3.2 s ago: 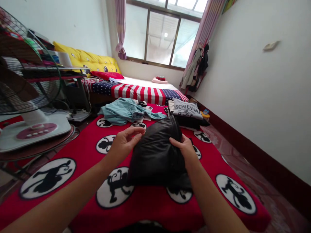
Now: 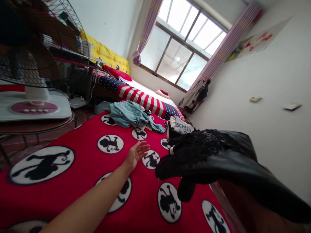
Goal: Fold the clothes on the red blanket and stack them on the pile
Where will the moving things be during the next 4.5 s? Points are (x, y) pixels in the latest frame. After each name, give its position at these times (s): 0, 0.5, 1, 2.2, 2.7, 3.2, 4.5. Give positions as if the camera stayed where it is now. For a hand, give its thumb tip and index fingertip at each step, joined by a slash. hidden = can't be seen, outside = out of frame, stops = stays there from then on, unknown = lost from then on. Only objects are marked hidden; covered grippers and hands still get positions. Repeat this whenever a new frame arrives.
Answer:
black leather garment: hidden (195, 116) hidden (188, 122) stops
light teal hoodie: (131, 115) (131, 115) (131, 115) (131, 115) (131, 115) (135, 114) (139, 148)

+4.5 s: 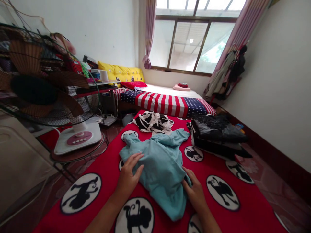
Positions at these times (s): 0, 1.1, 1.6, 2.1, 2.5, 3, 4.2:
light teal hoodie: (158, 167) (154, 169) (186, 156) (165, 181) (158, 180) (163, 171) (171, 162)
left hand: (143, 164)/(145, 155) (145, 212)/(151, 195) (114, 170)/(116, 171) (111, 161)/(115, 157) (132, 175)/(132, 161) (124, 148)/(125, 141) (152, 207)/(158, 205)
right hand: (182, 177)/(183, 167) (154, 177)/(155, 166) unknown

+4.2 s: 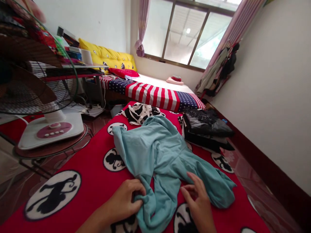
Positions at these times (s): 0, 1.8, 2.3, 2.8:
light teal hoodie: (160, 155) (172, 168) (155, 167) (135, 169)
left hand: (139, 202)/(146, 200) (141, 160)/(145, 146) (131, 161)/(128, 143) (105, 163)/(96, 141)

